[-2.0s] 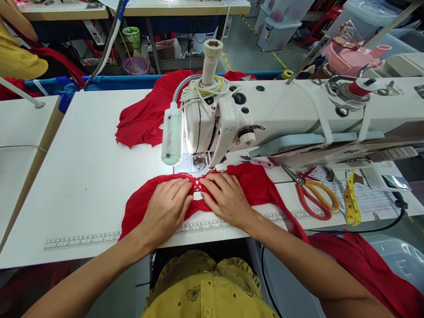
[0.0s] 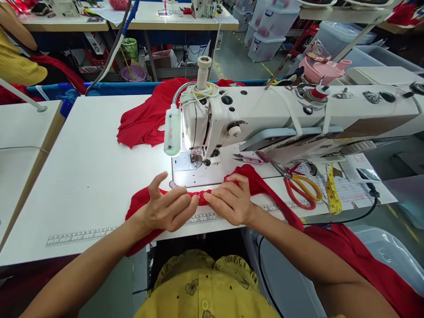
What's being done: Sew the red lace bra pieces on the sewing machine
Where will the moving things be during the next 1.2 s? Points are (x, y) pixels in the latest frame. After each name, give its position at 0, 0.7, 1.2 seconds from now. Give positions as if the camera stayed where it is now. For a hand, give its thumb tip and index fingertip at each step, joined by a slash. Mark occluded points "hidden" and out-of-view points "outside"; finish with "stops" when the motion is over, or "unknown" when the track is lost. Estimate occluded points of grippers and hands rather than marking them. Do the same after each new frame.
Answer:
left hand: (190, 197)/(195, 204) (191, 205)/(204, 217) (186, 206)/(195, 213)
right hand: (209, 196)/(205, 201) (212, 198)/(213, 205) (213, 198)/(210, 204)

